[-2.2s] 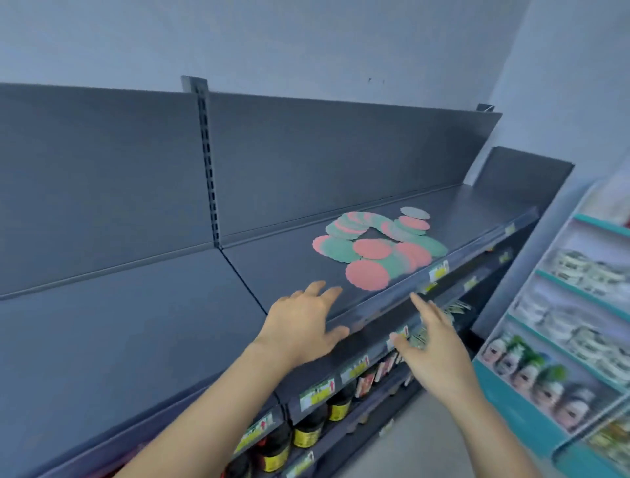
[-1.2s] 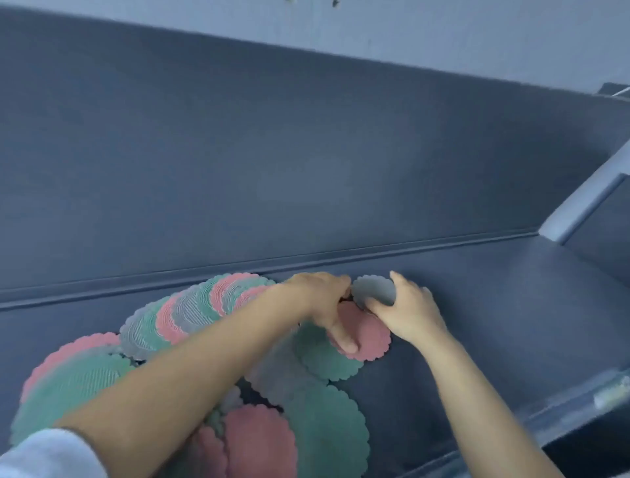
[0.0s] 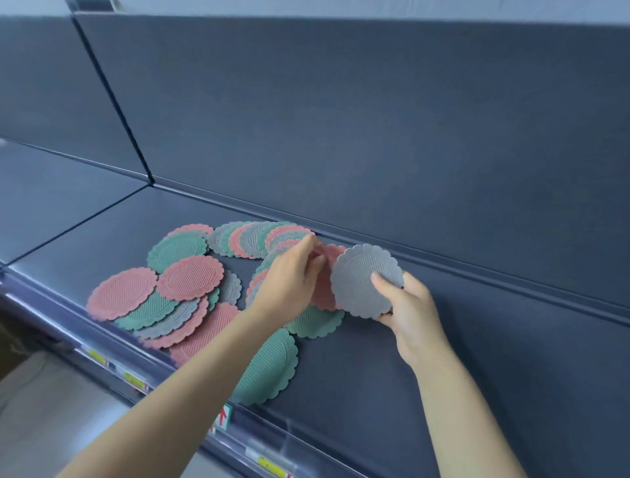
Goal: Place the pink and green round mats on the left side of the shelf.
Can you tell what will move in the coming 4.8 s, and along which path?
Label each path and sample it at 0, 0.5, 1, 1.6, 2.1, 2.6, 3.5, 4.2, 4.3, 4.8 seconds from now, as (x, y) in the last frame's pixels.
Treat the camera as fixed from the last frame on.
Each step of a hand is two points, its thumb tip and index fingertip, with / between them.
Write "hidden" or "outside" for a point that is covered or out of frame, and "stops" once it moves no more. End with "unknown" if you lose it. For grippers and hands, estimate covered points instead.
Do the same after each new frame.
gray scalloped round mat: (366, 281) (213, 257) outside outside outside outside outside outside outside outside
pink scalloped round mat: (329, 277) (119, 248) outside outside outside outside outside stops
left hand: (318, 253)/(321, 256) (95, 248)/(89, 240) outside outside outside outside outside outside outside outside
right hand: (373, 274)/(371, 270) (205, 272)/(204, 242) outside outside outside outside outside outside outside outside

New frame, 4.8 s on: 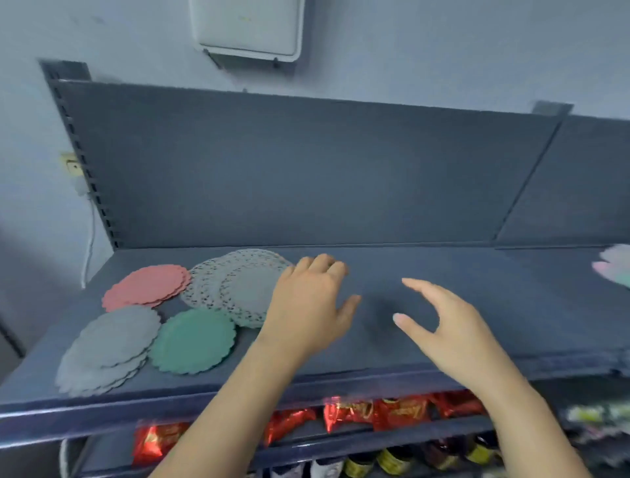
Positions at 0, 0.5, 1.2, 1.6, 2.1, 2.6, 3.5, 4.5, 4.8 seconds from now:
green scalloped round mat: hidden outside outside outside outside outside (364, 381) (202, 332) (210, 333)
green scalloped round mat: hidden outside outside outside outside outside (421, 305) (225, 337) (224, 337)
left hand: (360, 293)/(346, 271) outside outside outside outside outside (360, 397)/(342, 397) (193, 317)/(203, 283) (350, 306)/(321, 281)
right hand: (395, 313)/(398, 273) outside outside outside outside outside (412, 299)/(398, 266) (224, 318)/(216, 297) (350, 308)/(352, 280)

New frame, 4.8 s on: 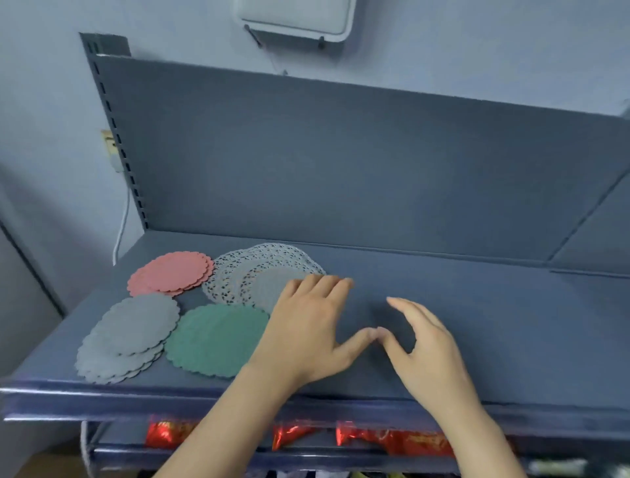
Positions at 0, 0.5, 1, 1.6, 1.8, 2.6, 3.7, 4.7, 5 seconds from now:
gray scalloped round mat: outside outside outside outside outside outside outside (256, 326) (234, 276)
pink scalloped round mat: outside outside outside outside outside outside outside (112, 326) (154, 254)
left hand: (378, 330)/(348, 293) outside outside outside outside outside outside (78, 344)/(56, 330) (132, 251)/(123, 243)
right hand: (377, 328)/(382, 296) outside outside outside outside outside outside (271, 322)/(269, 283) (247, 275)/(242, 239)

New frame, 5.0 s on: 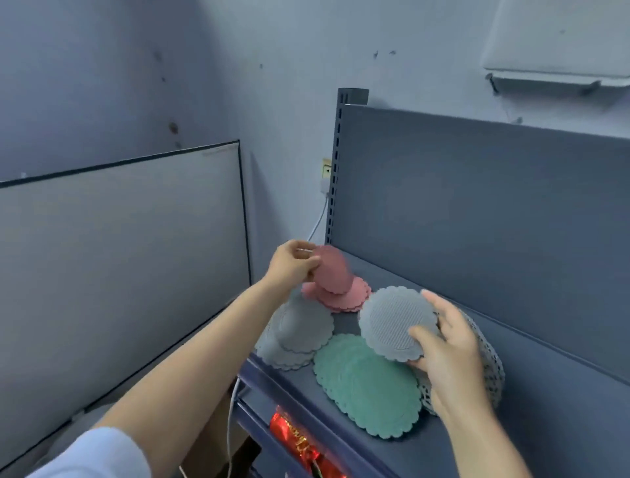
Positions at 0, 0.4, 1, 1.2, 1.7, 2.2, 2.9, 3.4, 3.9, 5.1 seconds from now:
gray scalloped round mat: (398, 323) (329, 311) (290, 328) stops
left hand: (317, 261)/(313, 252) (325, 271)/(322, 257) (313, 307)/(320, 290) (366, 335)/(373, 307) unknown
right hand: (411, 328)/(419, 290) (331, 311)/(338, 280) (324, 328)/(337, 300) (396, 370)/(412, 340) unknown

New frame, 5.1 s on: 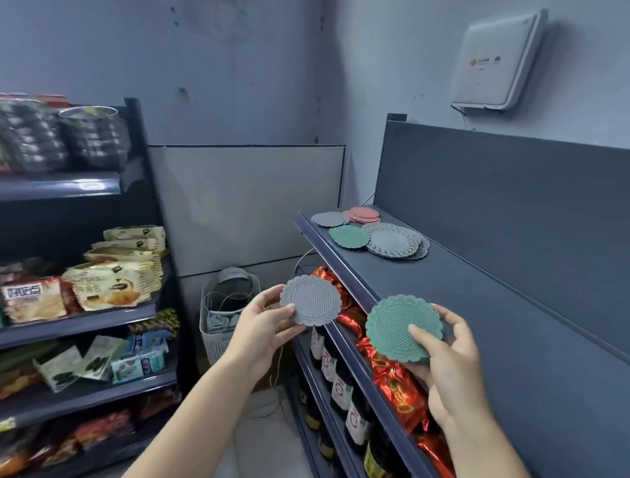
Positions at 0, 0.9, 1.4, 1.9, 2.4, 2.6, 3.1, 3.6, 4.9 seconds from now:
green scalloped round mat: (404, 328) (354, 226) (358, 242) stops
gray scalloped round mat: (310, 301) (329, 220) stops
left hand: (295, 310)/(289, 289) (319, 213)/(327, 203) (369, 235)/(377, 231) (533, 437)/(568, 408) unknown
right hand: (409, 328)/(426, 308) (360, 226)/(371, 213) (372, 248)/(387, 248) outside unknown

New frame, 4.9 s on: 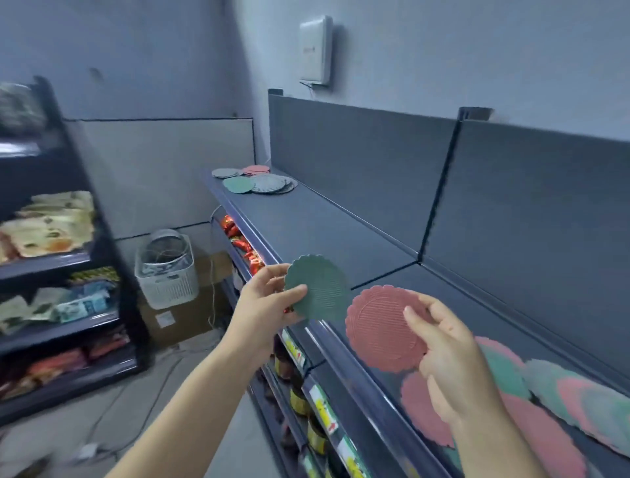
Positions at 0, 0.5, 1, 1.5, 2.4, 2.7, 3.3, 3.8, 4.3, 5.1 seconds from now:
pink scalloped round mat: (388, 328) (221, 238) (240, 173) (260, 158) (240, 167) (234, 176) (255, 166) (262, 171) stops
green scalloped round mat: (317, 288) (178, 220) (211, 173) (247, 162) (255, 166) (255, 166) (259, 160) (266, 155) (255, 199) (255, 205)
left hand: (303, 290)/(300, 273) (171, 219)/(168, 211) (206, 171)/(204, 166) (241, 159)/(244, 156) (230, 156)/(231, 158) (233, 164)/(237, 164) (255, 155)/(258, 154) (256, 146)/(259, 145) (241, 187)/(258, 176) (249, 185)/(268, 182)
right hand: (402, 311)/(392, 298) (224, 227)/(224, 223) (240, 169)/(250, 163) (260, 156)/(270, 150) (242, 163)/(245, 156) (236, 172)/(239, 165) (256, 163)/(261, 155) (259, 162)/(263, 153) (241, 190)/(246, 182) (252, 195)/(266, 190)

